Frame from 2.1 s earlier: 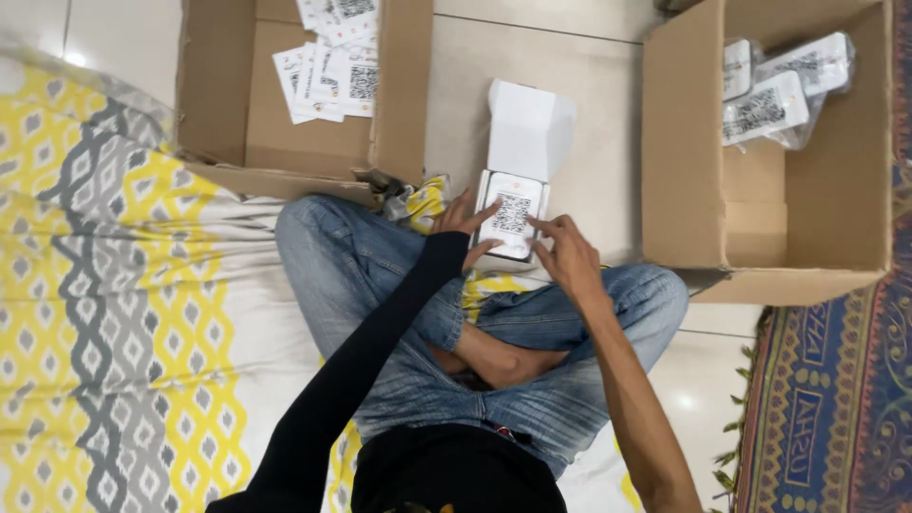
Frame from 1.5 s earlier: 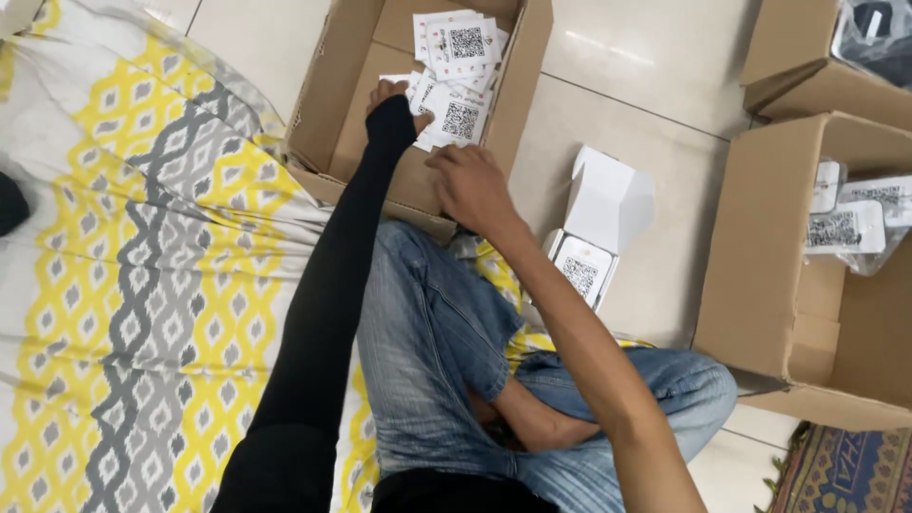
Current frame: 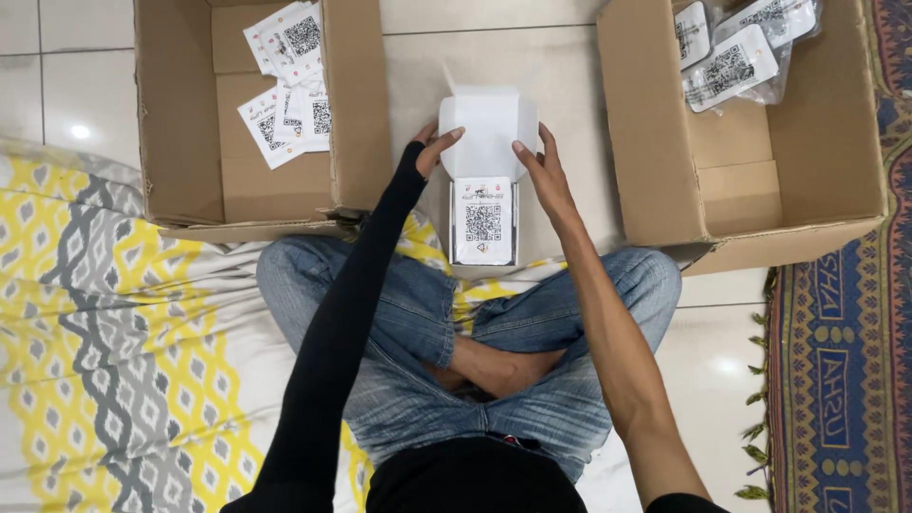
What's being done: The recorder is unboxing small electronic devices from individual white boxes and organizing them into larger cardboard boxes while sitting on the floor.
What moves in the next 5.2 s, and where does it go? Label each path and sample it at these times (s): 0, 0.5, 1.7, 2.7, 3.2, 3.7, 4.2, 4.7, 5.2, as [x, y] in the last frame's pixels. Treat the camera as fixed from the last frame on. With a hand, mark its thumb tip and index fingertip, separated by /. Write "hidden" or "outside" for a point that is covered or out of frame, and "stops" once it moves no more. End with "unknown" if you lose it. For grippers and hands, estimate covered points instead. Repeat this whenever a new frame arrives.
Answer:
white product box: [484, 200] [496, 212] [496, 204] outside outside hidden hidden hidden hidden
left hand: [456, 142]/[444, 124] [478, 212]/[464, 161] [474, 251]/[468, 214] [470, 157]/[480, 127] outside outside [452, 167]/[437, 136] [467, 214]/[450, 180] [163, 256]/[85, 252]
right hand: [515, 153]/[541, 129] [516, 219]/[530, 168] [520, 252]/[533, 216] [482, 156]/[478, 140] outside unknown

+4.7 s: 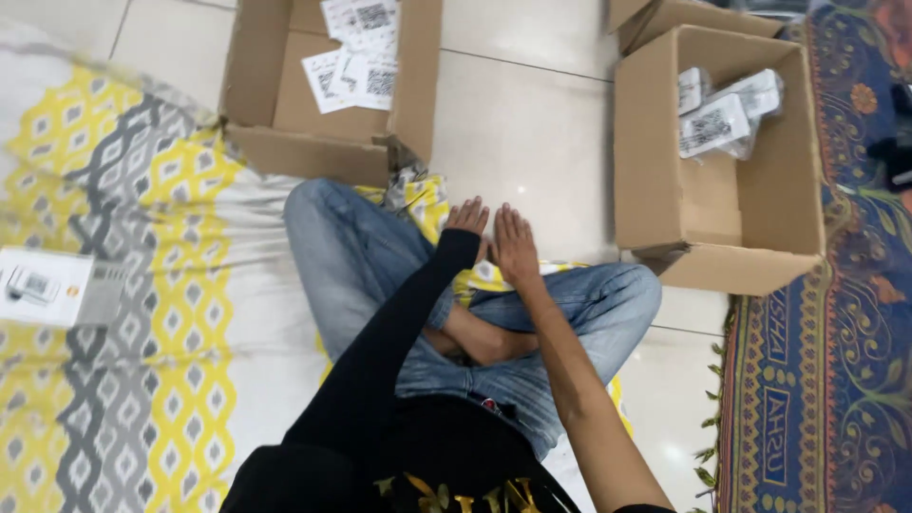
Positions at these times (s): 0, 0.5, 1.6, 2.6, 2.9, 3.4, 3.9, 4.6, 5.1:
white product box: [57, 288] [57, 288] [209, 259] [529, 253] [527, 253] [508, 261] [511, 253] [517, 243] [519, 245]
left hand: [487, 238]/[487, 203] [241, 127]/[190, 89] [247, 302]/[246, 295] [496, 277]/[539, 254] [499, 276]/[539, 257] [498, 289]/[505, 276] [532, 180]/[539, 144] [491, 270]/[517, 247] [506, 264]/[531, 250]
right hand: [490, 237]/[500, 206] [273, 178]/[258, 126] [261, 260]/[278, 230] [551, 286]/[543, 276] [550, 282]/[539, 272] [521, 307]/[539, 277] [523, 270]/[542, 262] [524, 283]/[542, 267] [505, 284]/[552, 248]

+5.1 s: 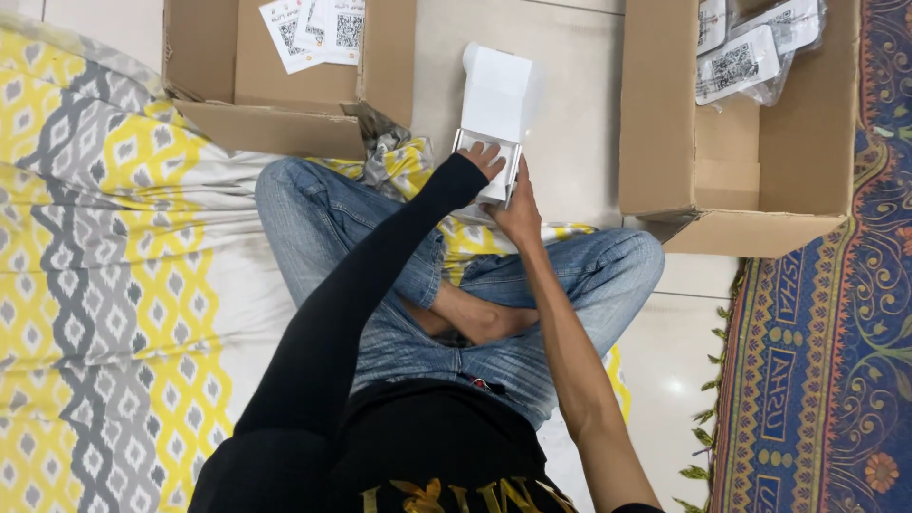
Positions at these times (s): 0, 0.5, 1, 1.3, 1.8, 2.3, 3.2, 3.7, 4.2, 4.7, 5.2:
white product box: [487, 160] [483, 156] [476, 153] [477, 159] [490, 169] [469, 155] [469, 155] [469, 155] [469, 155] [469, 155] [484, 126]
bagged QR code device: [735, 66] [735, 66] [735, 66] [735, 66] [735, 66] [732, 68] [451, 313] [456, 317] [469, 273] [469, 144] [481, 147]
left hand: [478, 184]/[501, 160] [478, 180]/[488, 165] [470, 174]/[482, 154] [469, 191]/[486, 145] [517, 174]/[523, 137] [702, 147]/[740, 112] [437, 308]/[450, 298] [454, 327]/[454, 291] [458, 274]/[449, 233] [453, 179]/[441, 107] [463, 187]/[462, 131]
right hand: [484, 207]/[524, 151] [494, 182]/[513, 163] [498, 193]/[506, 155] [483, 194]/[493, 131] [592, 156]/[606, 116] [745, 81]/[781, 61] [459, 314]/[451, 312] [470, 295]/[467, 285] [466, 317]/[494, 258] [482, 181]/[503, 134] [489, 178]/[497, 144]

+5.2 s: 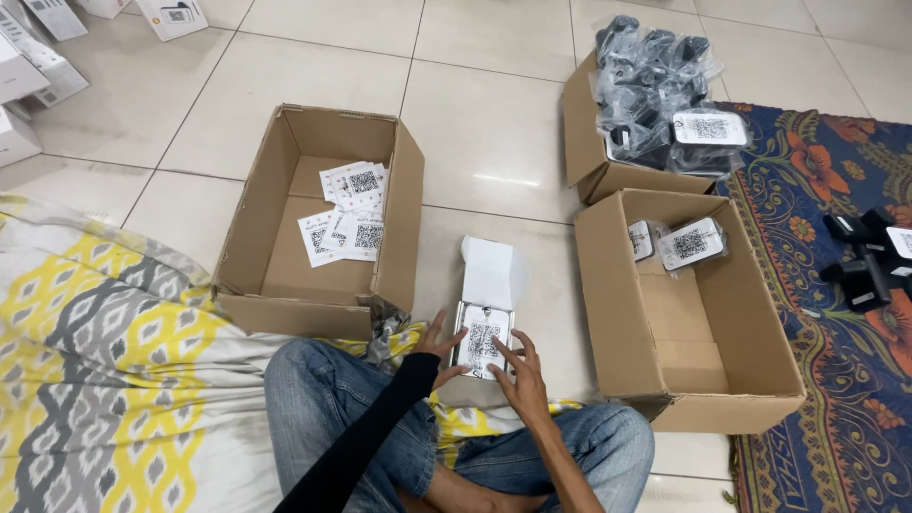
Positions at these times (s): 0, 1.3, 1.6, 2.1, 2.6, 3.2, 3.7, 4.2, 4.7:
white product box: [484, 325] [476, 317] [476, 317] [476, 317] [463, 338] [470, 341] [471, 339] [481, 350] [483, 353]
bagged QR code device: [483, 342] [457, 322] [457, 322] [457, 322] hidden hidden hidden hidden hidden
white QR code card: [318, 239] [340, 228] [330, 253] [460, 355] [464, 356] [464, 356] [464, 356] hidden hidden
left hand: [467, 375]/[466, 328] [340, 233]/[324, 214] [322, 254]/[315, 238] [444, 358]/[435, 364] [453, 316]/[430, 295] [446, 333]/[445, 288] [457, 336]/[451, 296] [458, 377]/[451, 311] [454, 378]/[459, 316]
right hand: [491, 367]/[495, 339] [367, 259]/[364, 235] [347, 241]/[351, 232] [482, 355]/[486, 359] [477, 330]/[506, 301] [496, 331]/[490, 301] [493, 339]/[496, 301] [481, 385]/[505, 311] [486, 388]/[506, 321]

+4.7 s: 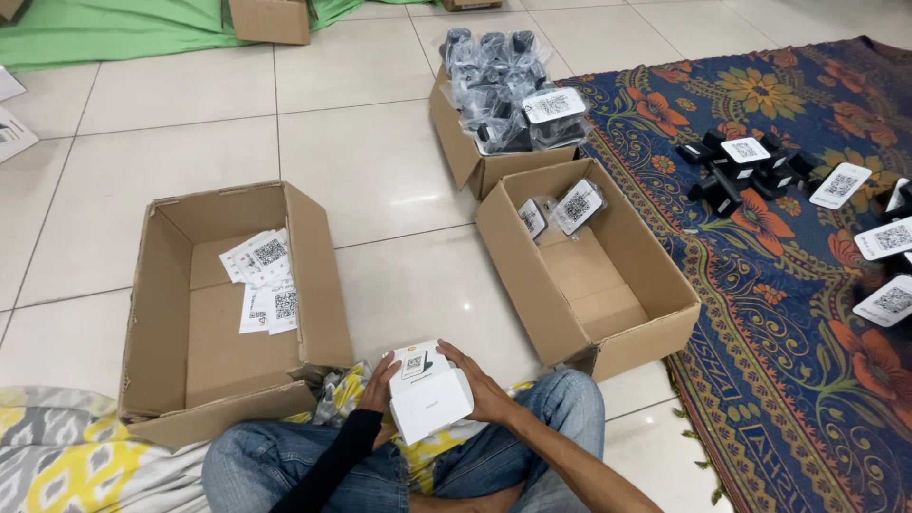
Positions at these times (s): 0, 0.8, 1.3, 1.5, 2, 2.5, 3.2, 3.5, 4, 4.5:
white product box: [428, 389] [398, 379] [385, 378] [379, 386] [374, 284] [356, 22] stops
left hand: [413, 420]/[397, 360] [388, 400]/[395, 358] [408, 414]/[389, 381] [402, 415]/[389, 385] [408, 373]/[406, 338] [423, 452]/[421, 402] [368, 435]/[363, 403] outside outside outside
right hand: [444, 419]/[442, 350] [445, 397]/[435, 345] [437, 403]/[443, 370] [435, 410]/[439, 383] [423, 368]/[412, 342] [427, 457]/[419, 422] [377, 445]/[365, 413] outside outside outside

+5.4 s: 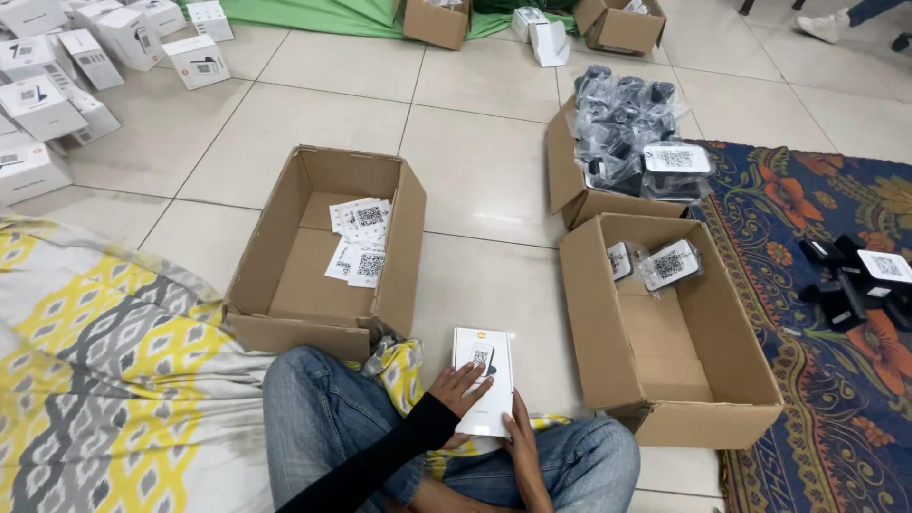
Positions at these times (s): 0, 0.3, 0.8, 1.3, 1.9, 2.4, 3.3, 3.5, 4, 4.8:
white product box: [482, 380] [472, 358] [467, 362] [467, 383] [465, 371] [462, 370] [463, 362] stops
left hand: [470, 434]/[488, 381] [468, 395]/[475, 383] [474, 383]/[466, 376] [459, 344]/[456, 335] [451, 417]/[473, 381] [461, 398]/[469, 373] [455, 390]/[473, 374] [453, 391]/[472, 374] [455, 394]/[469, 371] [451, 407]/[461, 371]
right hand: [510, 409]/[514, 391] [494, 417]/[514, 380] [481, 392]/[499, 367] [475, 396]/[495, 376] [478, 412]/[500, 369] [482, 406]/[504, 357] [472, 400]/[490, 371] [477, 393]/[490, 376] [479, 380]/[488, 364] [469, 409]/[469, 359]

